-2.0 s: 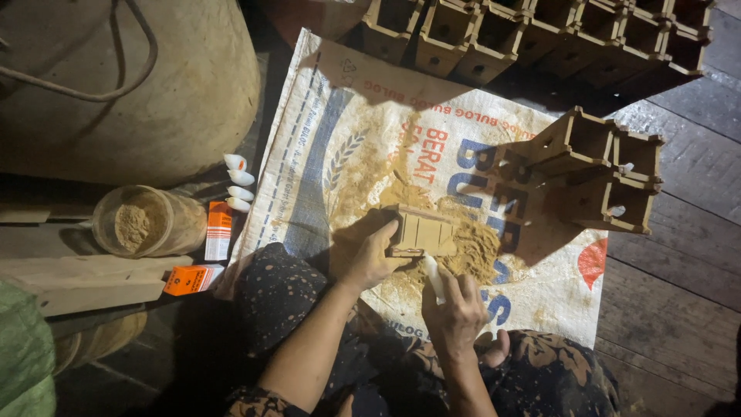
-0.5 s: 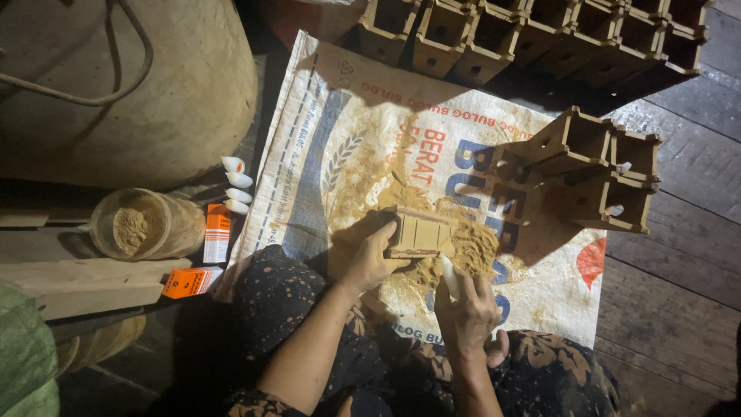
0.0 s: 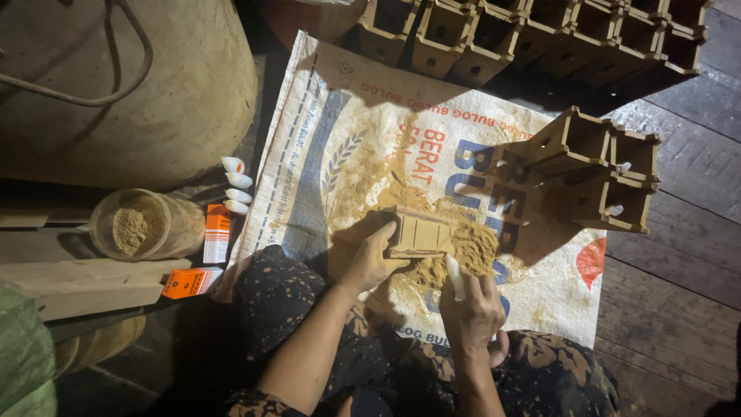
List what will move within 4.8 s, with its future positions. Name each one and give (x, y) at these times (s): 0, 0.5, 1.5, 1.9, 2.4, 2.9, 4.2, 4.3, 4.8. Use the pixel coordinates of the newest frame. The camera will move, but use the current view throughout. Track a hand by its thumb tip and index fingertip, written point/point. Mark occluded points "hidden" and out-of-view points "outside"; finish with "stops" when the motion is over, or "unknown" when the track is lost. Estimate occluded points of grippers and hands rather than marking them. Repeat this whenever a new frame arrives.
grooved wooden box: (420, 234) (421, 234) (421, 232) (420, 233) (421, 233) (405, 215) (419, 250) (422, 252) (406, 242)
small white glue bottle: (455, 276) (465, 277) (417, 277) (426, 276) (527, 277) (526, 279) (504, 271) stops
left hand: (409, 265)/(393, 222) (411, 266)/(392, 222) (392, 263)/(395, 224) (406, 262)/(392, 221) (413, 270)/(390, 221) (393, 251)/(400, 225) (402, 271)/(373, 260) (413, 267)/(376, 270) (388, 228)/(384, 233)
right hand: (456, 275)/(463, 268) (466, 273)/(473, 271) (414, 278)/(423, 267) (424, 274)/(434, 267) (515, 272)/(530, 275) (518, 279)/(531, 283) (442, 276)/(442, 266) (442, 273)/(441, 264) (442, 281)/(450, 261)

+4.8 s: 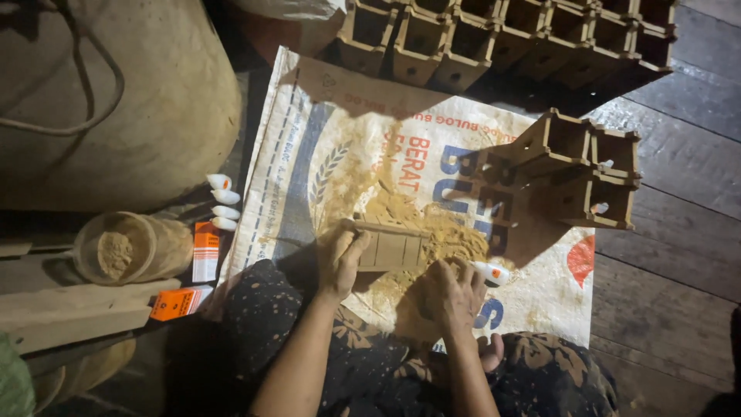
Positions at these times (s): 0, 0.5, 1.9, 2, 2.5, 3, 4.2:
grooved wooden box: (388, 248) (393, 245) (407, 256) (407, 255) (407, 255) (396, 245) (398, 243)
left hand: (370, 234)/(366, 239) (374, 231)/(363, 246) (382, 243)/(389, 254) (383, 243)/(388, 251) (385, 243)/(388, 252) (375, 230)/(379, 229) (383, 230)/(378, 212)
right hand: (431, 285)/(438, 264) (440, 271)/(445, 268) (417, 284)/(435, 271) (421, 281)/(438, 270) (422, 276)/(445, 263) (436, 279)/(440, 278) (387, 285)/(392, 268)

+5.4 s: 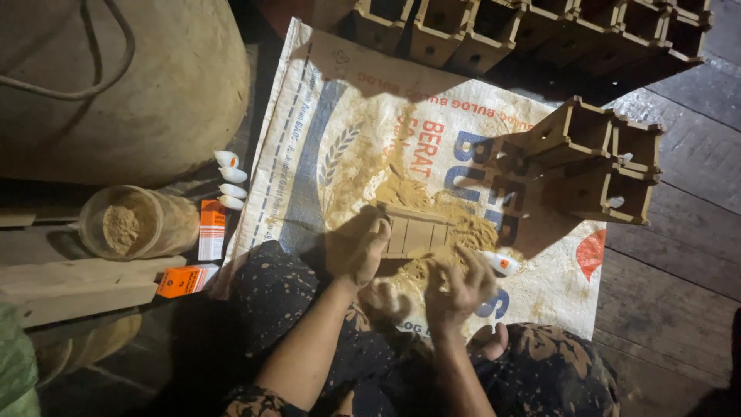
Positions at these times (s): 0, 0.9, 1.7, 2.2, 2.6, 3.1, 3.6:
left hand: (402, 225)/(402, 220) (384, 224)/(406, 216) (378, 222)/(398, 232) (392, 220)/(392, 235) (399, 223)/(406, 236) (382, 224)/(394, 238) (387, 223)/(401, 231)
right hand: (432, 254)/(437, 264) (391, 273)/(395, 258) (438, 268)/(438, 265) (444, 261)/(444, 270) (386, 265)/(387, 256) (377, 280)/(383, 265) (384, 279)/(387, 254)

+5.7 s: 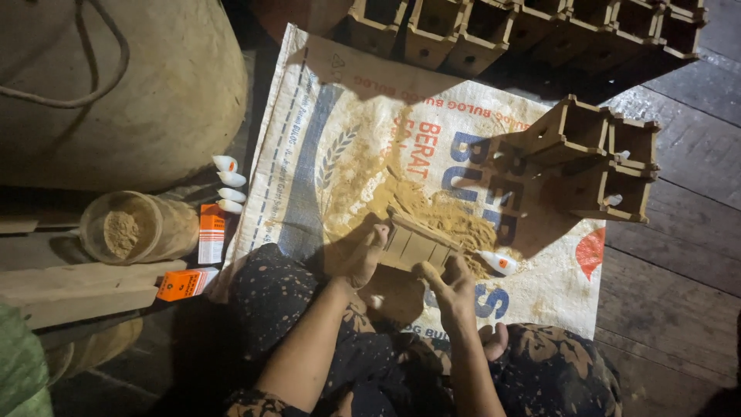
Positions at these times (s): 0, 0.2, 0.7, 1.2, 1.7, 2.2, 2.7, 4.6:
grooved wooden box: (417, 246) (415, 245) (410, 240) (410, 240) (413, 243) (408, 238) (404, 231) (416, 244)
left hand: (374, 224)/(387, 224) (374, 221)/(385, 223) (378, 219)/(391, 230) (381, 218)/(383, 226) (379, 223)/(384, 226) (379, 220)/(382, 218) (378, 215)/(379, 205) (348, 228)/(360, 217)
right hand: (413, 264)/(432, 266) (423, 281)/(441, 255) (447, 274)/(449, 262) (440, 268)/(443, 265) (435, 271)/(449, 257) (438, 271)/(449, 255) (441, 273)/(444, 271) (416, 273)/(443, 253)

